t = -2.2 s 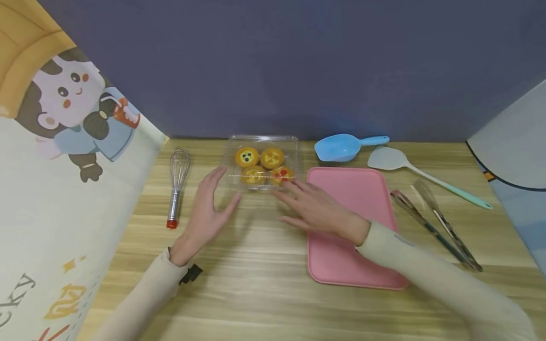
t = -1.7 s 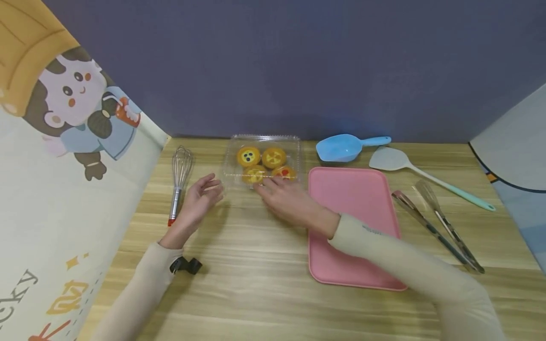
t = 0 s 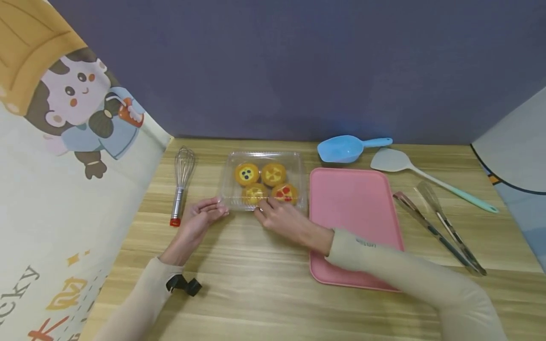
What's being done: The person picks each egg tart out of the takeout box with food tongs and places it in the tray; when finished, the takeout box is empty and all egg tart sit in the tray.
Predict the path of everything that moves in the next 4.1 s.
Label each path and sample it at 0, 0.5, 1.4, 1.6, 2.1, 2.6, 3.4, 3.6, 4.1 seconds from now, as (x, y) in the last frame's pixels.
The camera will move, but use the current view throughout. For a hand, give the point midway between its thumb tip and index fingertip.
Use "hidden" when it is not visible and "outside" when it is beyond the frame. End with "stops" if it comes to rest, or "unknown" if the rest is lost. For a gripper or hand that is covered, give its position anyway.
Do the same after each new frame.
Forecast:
clear plastic takeout box: (262, 181) (262, 190) (261, 188) (260, 188) (261, 186) (259, 195) (260, 205) stops
egg tart with yellow fruit: (254, 195) (255, 203) (254, 206) (254, 206) (254, 206) (249, 223) (245, 233) stops
egg tart with blueberries: (247, 174) (246, 182) (246, 183) (246, 183) (246, 183) (242, 197) (239, 207) stops
egg tart with yellow fruit: (273, 174) (274, 182) (273, 183) (273, 183) (273, 183) (271, 198) (268, 210) stops
egg tart with red strawberries: (285, 194) (286, 202) (285, 205) (284, 206) (284, 206) (281, 223) (278, 236) stops
left hand: (223, 206) (222, 216) (223, 203) (224, 194) (227, 189) (221, 204) (217, 215) stops
right hand: (265, 209) (264, 219) (275, 195) (285, 182) (301, 156) (304, 148) (303, 187) stops

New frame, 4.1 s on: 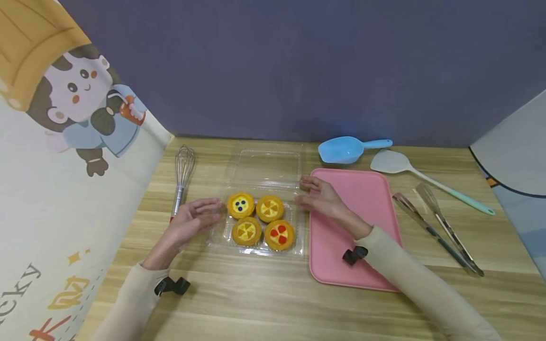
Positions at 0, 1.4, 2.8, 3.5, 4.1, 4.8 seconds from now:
metal food tongs: (441, 229) (441, 229) (437, 222) (373, 204) (319, 208) (293, 214)
right hand: (302, 188) (408, 208) (442, 225) (380, 211) (323, 211) (294, 219)

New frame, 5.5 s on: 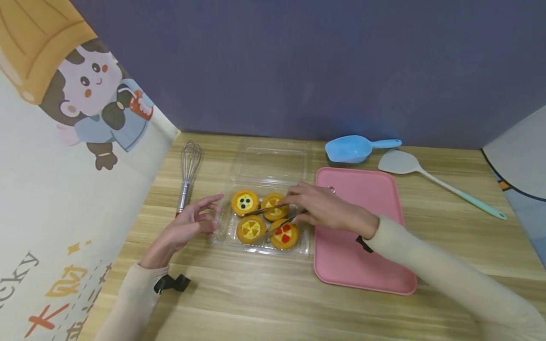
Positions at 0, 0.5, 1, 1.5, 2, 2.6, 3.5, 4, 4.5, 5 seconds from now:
metal food tongs: (284, 214) (286, 204) (286, 203) (284, 201) (305, 192) (368, 164) (374, 165) (374, 167) (377, 166) (355, 171)
egg tart with yellow fruit: (251, 229) (251, 229) (257, 225) (253, 221) (270, 205) (331, 163) (343, 161) (350, 164) stops
left hand: (218, 213) (226, 209) (226, 209) (221, 209) (222, 209) (230, 206) stops
right hand: (287, 216) (288, 204) (287, 203) (287, 203) (309, 193) (370, 165) (378, 167) (378, 167) (383, 167) (355, 173)

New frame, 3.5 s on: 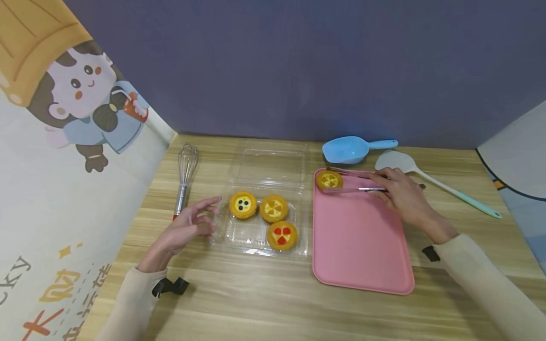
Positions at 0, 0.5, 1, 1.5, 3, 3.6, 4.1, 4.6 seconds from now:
metal food tongs: (369, 182) (369, 183) (372, 183) (347, 188) (283, 207) (276, 206) (275, 208) (277, 219)
egg tart with blueberries: (243, 206) (243, 206) (243, 206) (243, 206) (243, 206) (243, 206) (246, 208) (247, 220)
right hand: (373, 184) (373, 184) (377, 185) (347, 190) (282, 208) (276, 207) (276, 209) (278, 219)

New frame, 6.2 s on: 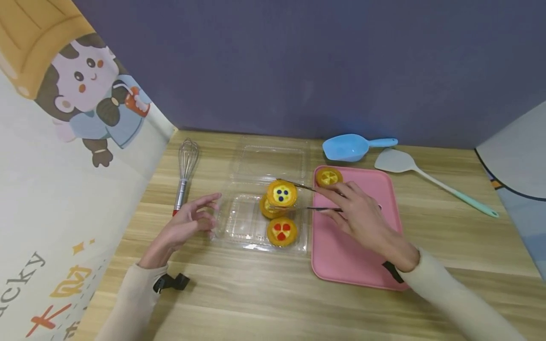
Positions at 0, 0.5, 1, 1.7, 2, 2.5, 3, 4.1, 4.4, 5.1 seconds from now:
metal food tongs: (317, 199) (376, 190) (399, 194) (396, 193) (396, 194) (400, 193) (394, 191) (320, 197) (317, 199) (305, 199)
egg tart with blueberries: (282, 194) (336, 178) (365, 181) stops
right hand: (322, 203) (378, 194) (405, 198) (403, 197) (403, 198) (407, 198) (397, 197) (322, 200) (319, 202) (306, 202)

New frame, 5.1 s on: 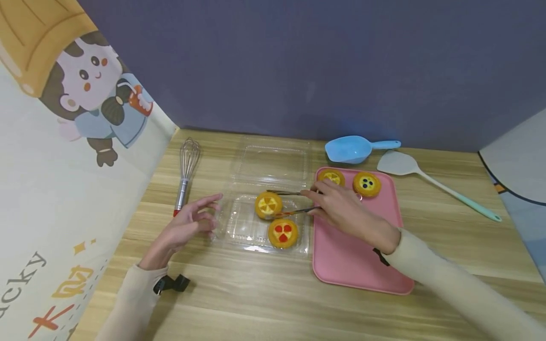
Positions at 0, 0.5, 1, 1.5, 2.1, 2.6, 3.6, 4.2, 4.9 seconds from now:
metal food tongs: (307, 202) (295, 201) (290, 201) (289, 208) (289, 208) (308, 203) (369, 206) (369, 213) (369, 215)
egg tart with yellow fruit: (269, 206) (262, 206) (259, 206) (258, 213) (258, 213) (272, 201) (336, 198) (334, 206) (334, 208)
right hand: (307, 205) (294, 204) (288, 204) (288, 209) (289, 210) (309, 206) (377, 209) (375, 217) (376, 219)

